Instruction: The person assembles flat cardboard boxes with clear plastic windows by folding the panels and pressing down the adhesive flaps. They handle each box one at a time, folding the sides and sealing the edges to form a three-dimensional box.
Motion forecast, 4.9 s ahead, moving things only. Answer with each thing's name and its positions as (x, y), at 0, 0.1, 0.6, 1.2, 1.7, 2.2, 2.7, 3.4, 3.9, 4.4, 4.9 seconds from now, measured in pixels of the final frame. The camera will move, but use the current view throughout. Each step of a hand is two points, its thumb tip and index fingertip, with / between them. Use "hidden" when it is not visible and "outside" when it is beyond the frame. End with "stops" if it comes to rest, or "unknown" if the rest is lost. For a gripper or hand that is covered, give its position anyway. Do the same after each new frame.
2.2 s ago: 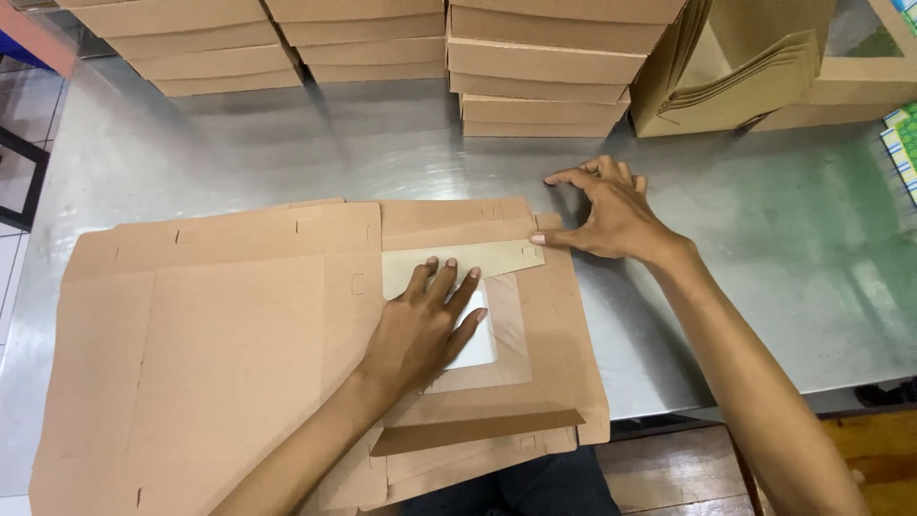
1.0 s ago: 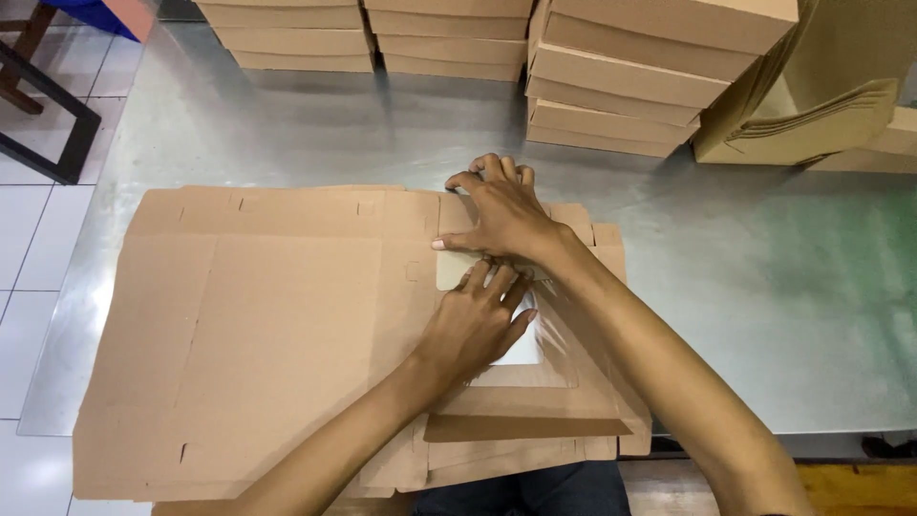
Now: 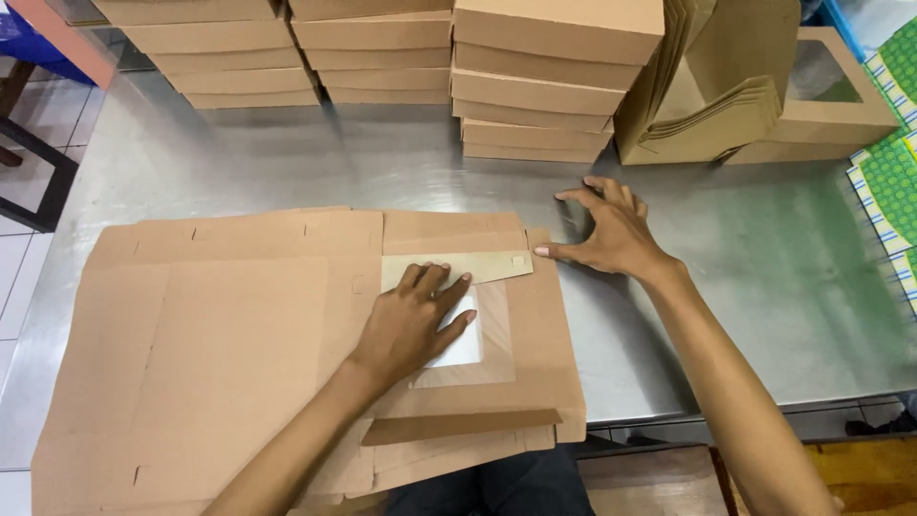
flat cardboard box blank with plastic window: (318, 355) (320, 356) (330, 356) (316, 354) (270, 295) (296, 311) (342, 367) (346, 365) stops
left hand: (468, 315)/(467, 285) (470, 312)/(466, 286) (460, 249)/(454, 250) (444, 215)/(442, 215) (423, 148)/(425, 157) (490, 369)/(507, 375) (483, 450)/(489, 444) (477, 416)/(487, 392) (489, 415)/(495, 322) (489, 420)/(483, 324) (488, 417)/(485, 324)
right hand: (541, 254)/(557, 198) (546, 254)/(562, 199) (548, 254)/(563, 202) (478, 470)/(447, 432) (470, 400)/(430, 396) (460, 282)/(453, 264) (538, 199)/(504, 226) (507, 273)/(502, 245) (506, 294)/(504, 281) (549, 315)/(538, 295) (533, 318)/(522, 290)

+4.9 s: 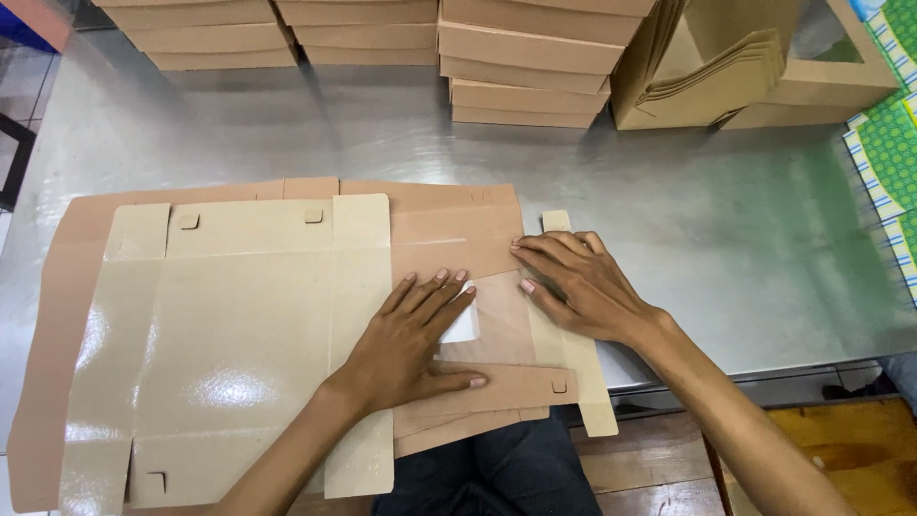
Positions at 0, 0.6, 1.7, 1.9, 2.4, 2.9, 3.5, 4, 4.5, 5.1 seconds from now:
flat cardboard box blank with plastic window: (335, 333) (314, 349) (375, 291) (375, 285) (369, 284) (369, 280) (365, 275) (367, 277) stops
left hand: (481, 386)/(477, 293) (474, 415)/(485, 408) (486, 422)/(486, 398) (424, 439)/(425, 337) (398, 387)/(411, 359) (388, 319)/(396, 299) (387, 319)/(391, 298) (389, 319)/(392, 302) (396, 327)/(396, 304) (395, 325)/(393, 301)
right hand: (526, 285)/(514, 258) (457, 252)/(440, 239) (450, 312)/(438, 270) (451, 329)/(437, 287) (454, 331)/(433, 316) (442, 340)/(438, 275) (393, 355)/(393, 251) (396, 355)/(399, 241) (439, 351)/(457, 245) (404, 356)/(412, 252)

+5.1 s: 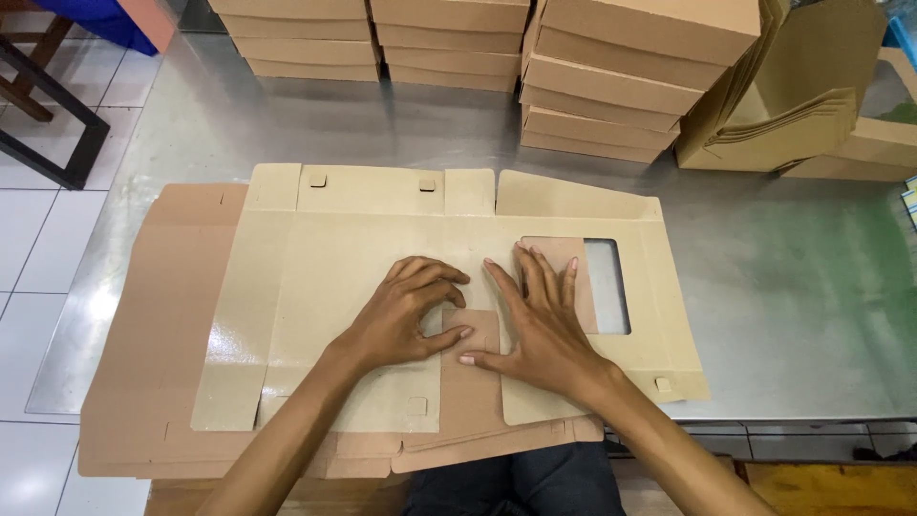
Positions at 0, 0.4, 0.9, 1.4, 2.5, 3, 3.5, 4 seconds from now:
left hand: (462, 333)/(463, 309) (458, 329)/(458, 311) (457, 332)/(453, 312) (457, 331)/(455, 313) (481, 386)/(463, 397) (474, 230)/(478, 168) (483, 252)/(487, 228) (474, 282)/(479, 266)
right hand: (469, 364)/(484, 264) (446, 361)/(460, 267) (475, 361)/(480, 273) (473, 363)/(481, 278) (491, 376)/(490, 286) (485, 394)/(489, 282) (503, 308)/(492, 279) (516, 224)/(512, 219)

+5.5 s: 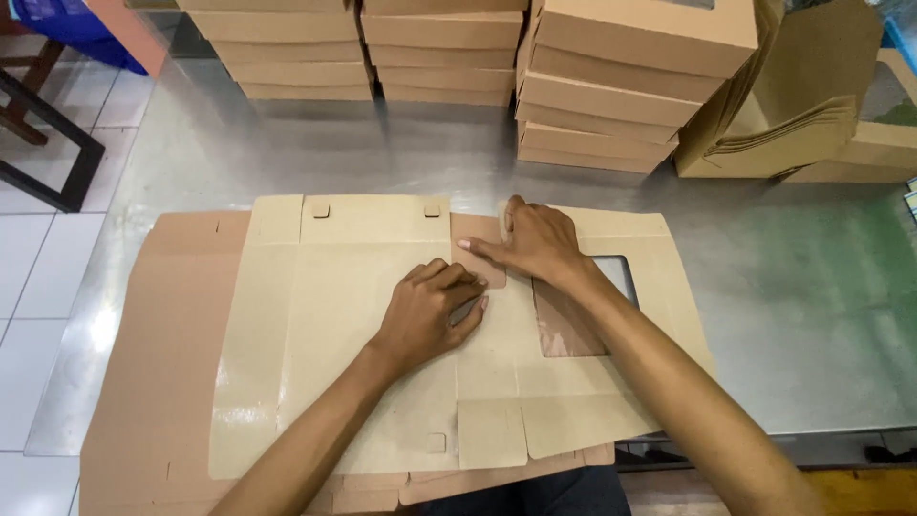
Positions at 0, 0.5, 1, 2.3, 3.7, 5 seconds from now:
left hand: (483, 301)/(481, 292) (482, 299)/(482, 293) (483, 301)/(483, 293) (482, 300)/(480, 296) (474, 302)/(474, 272) (459, 214)/(464, 182)
right hand: (462, 248)/(509, 235) (501, 253)/(516, 243) (487, 249)/(514, 245) (501, 244)/(514, 240) (477, 250)/(507, 241) (502, 480)/(488, 420)

